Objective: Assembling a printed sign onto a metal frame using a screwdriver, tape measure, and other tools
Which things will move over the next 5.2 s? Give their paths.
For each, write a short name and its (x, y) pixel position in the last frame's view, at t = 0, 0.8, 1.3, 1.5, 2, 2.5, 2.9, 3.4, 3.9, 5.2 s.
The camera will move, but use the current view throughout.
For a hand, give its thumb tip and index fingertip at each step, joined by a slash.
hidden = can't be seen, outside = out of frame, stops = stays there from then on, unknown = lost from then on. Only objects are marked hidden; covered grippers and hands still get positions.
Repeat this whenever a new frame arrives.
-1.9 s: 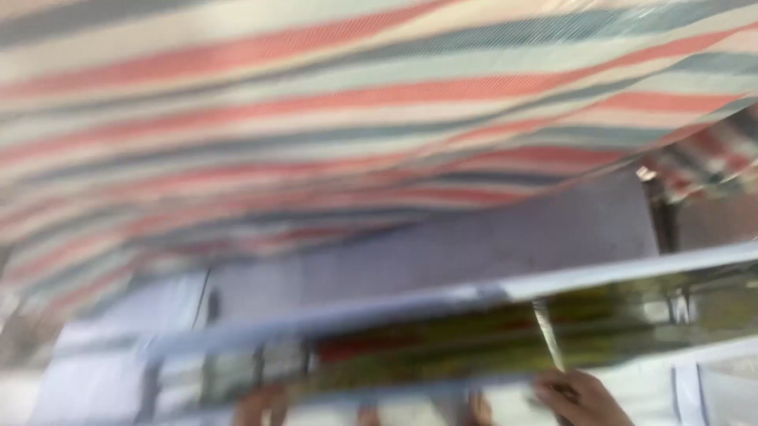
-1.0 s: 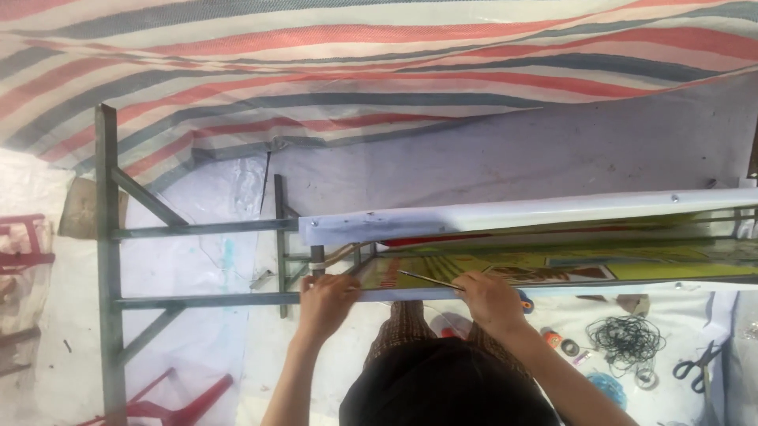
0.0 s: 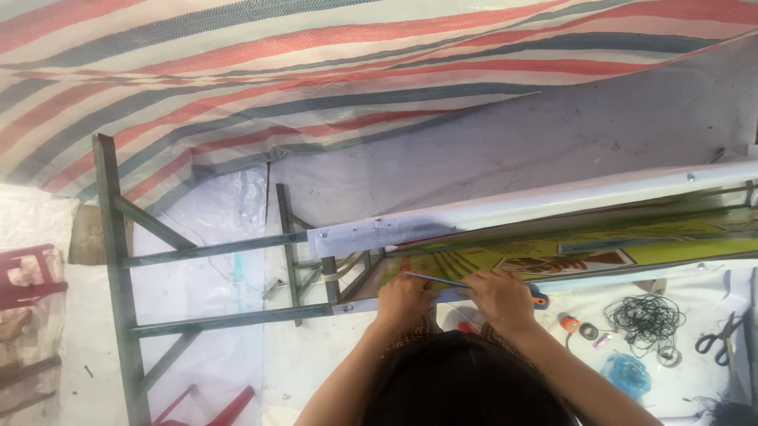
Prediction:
blue and orange screwdriver: (476, 289) (479, 284) (525, 337) (502, 334) (462, 360) (451, 364) (452, 359) (445, 336) (441, 313) (430, 328)
left hand: (432, 296)/(423, 294) (346, 307)/(341, 303) (338, 297)/(340, 288) (336, 298)/(339, 290) (388, 312)/(389, 306) (396, 314)/(401, 312) (394, 313)/(401, 310) (396, 314)/(401, 309) stops
right hand: (467, 291)/(468, 285) (463, 288)/(478, 290) (517, 369)/(515, 327) (507, 380)/(511, 321) (482, 400)/(480, 384) (467, 400)/(468, 386) (467, 392)/(470, 379) (455, 359)/(459, 337) (442, 322)/(458, 295) (424, 356)/(434, 325)

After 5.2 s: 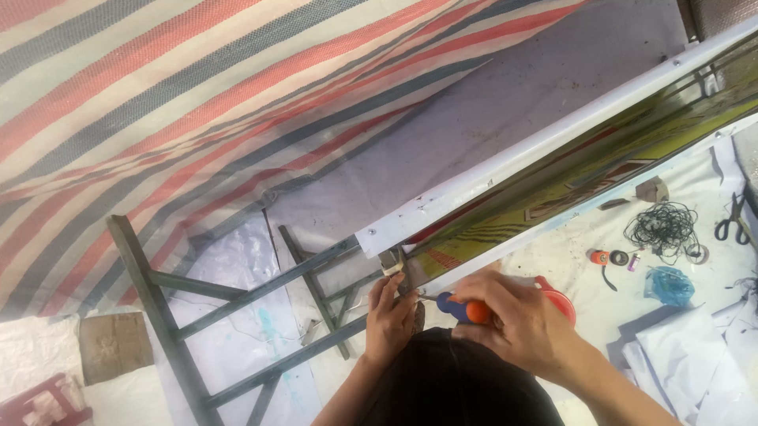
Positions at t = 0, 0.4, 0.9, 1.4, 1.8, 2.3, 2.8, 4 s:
blue and orange screwdriver: (455, 306) (455, 303) (462, 303) (461, 305) (460, 304) (549, 290) (668, 289) (586, 214)
left hand: (414, 304)/(417, 294) (412, 302)/(416, 295) (411, 303)/(415, 294) (410, 302)/(415, 295) (411, 301)/(414, 296) (422, 303)/(419, 285) (480, 260)/(476, 253) (487, 259)/(485, 258)
right hand: (457, 336)/(458, 302) (464, 334)/(462, 299) (469, 337)/(465, 298) (468, 330)/(460, 299) (471, 336)/(459, 296) (575, 321)/(591, 282) (636, 280)/(647, 258) (572, 217)/(573, 218)

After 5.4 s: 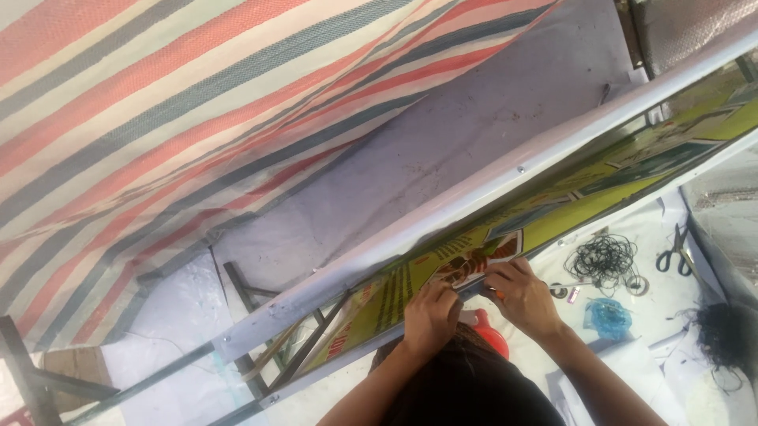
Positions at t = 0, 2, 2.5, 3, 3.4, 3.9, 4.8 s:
blue and orange screwdriver: (474, 285) hidden hidden (389, 281) (494, 273) (504, 294) (504, 293)
purple lighter: (572, 293) (585, 306) (550, 306) (570, 262) (571, 212) (518, 241) (518, 240)
right hand: (483, 290)/(488, 285) (580, 305)/(585, 311) (547, 306)/(547, 306) (568, 262)/(560, 265) (563, 218)/(562, 217) (514, 246)/(527, 238) (513, 240)/(507, 226)

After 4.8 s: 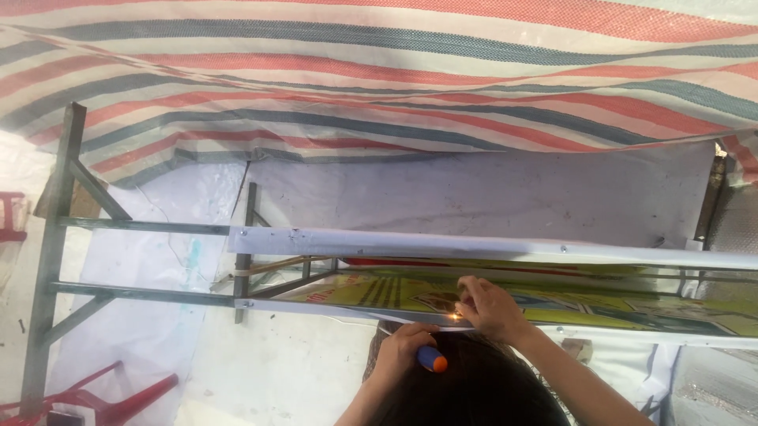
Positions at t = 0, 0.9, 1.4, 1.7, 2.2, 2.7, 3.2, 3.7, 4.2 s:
blue and orange screwdriver: (423, 353) (421, 353) (429, 359) (419, 373) (400, 377) (396, 379) stops
purple lighter: (465, 308) (479, 296) (484, 350) (466, 361) (451, 364) (440, 360) (435, 357) (439, 360) (439, 361)
left hand: (429, 349)/(431, 348) (426, 348)/(429, 347) (426, 349)/(439, 335) (417, 361)/(434, 354) (407, 363)/(429, 348) (397, 360)/(428, 342) (395, 359)/(425, 341) (394, 358)/(427, 342) (395, 360)/(415, 348)
right hand: (460, 305)/(462, 289) (475, 297)/(472, 287) (487, 327)/(471, 338) (474, 340)/(456, 364) (458, 342)/(439, 357) (453, 340)/(433, 348) (447, 340)/(426, 347) (452, 343)/(428, 347) (452, 342)/(430, 348)

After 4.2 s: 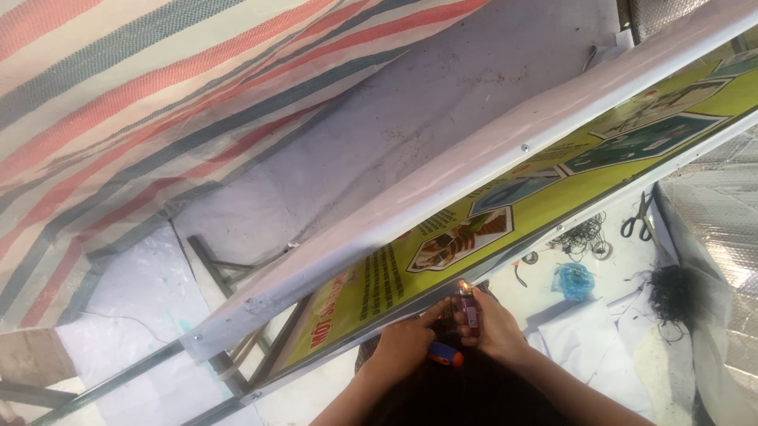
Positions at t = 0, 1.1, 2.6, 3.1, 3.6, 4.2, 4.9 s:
blue and orange screwdriver: (434, 348) (433, 348) (432, 348) (430, 346) (430, 346) (430, 344) (420, 316)
left hand: (428, 332)/(441, 308) (426, 333)/(437, 312) (425, 332)/(431, 322) (425, 330)/(430, 318) (425, 330)/(435, 309) (430, 334)/(434, 333) (446, 316)/(439, 289)
right hand: (472, 285)/(454, 302) (471, 284)/(456, 301) (469, 285)/(453, 301) (469, 285)/(453, 299) (469, 284)/(454, 300) (477, 280)/(450, 306) (478, 288)/(442, 311)

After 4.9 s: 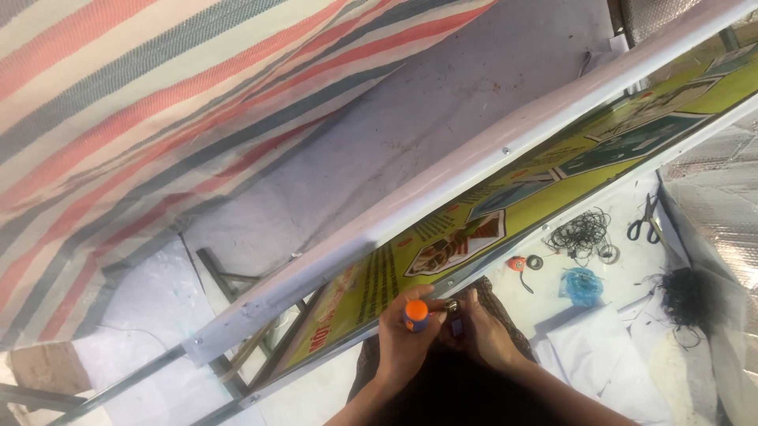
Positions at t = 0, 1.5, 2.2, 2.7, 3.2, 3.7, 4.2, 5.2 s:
blue and orange screwdriver: (415, 319) (414, 325) (429, 343) (428, 340) (428, 292) (435, 290) (429, 291) (476, 316)
purple lighter: (457, 317) (466, 310) (480, 305) (466, 306) (460, 308) (459, 304) (460, 304) (461, 232)
left hand: (441, 319)/(433, 292) (436, 322)/(437, 314) (431, 344)/(437, 337) (429, 340)/(435, 336) (447, 299)/(439, 289) (454, 297)/(445, 287) (453, 293)/(442, 283) (473, 302)/(472, 308)
right hand: (474, 291)/(440, 315) (473, 278)/(461, 319) (475, 282)/(468, 306) (468, 283)/(456, 299) (468, 282)/(449, 301) (470, 282)/(450, 295) (465, 280)/(447, 292) (453, 234)/(466, 233)

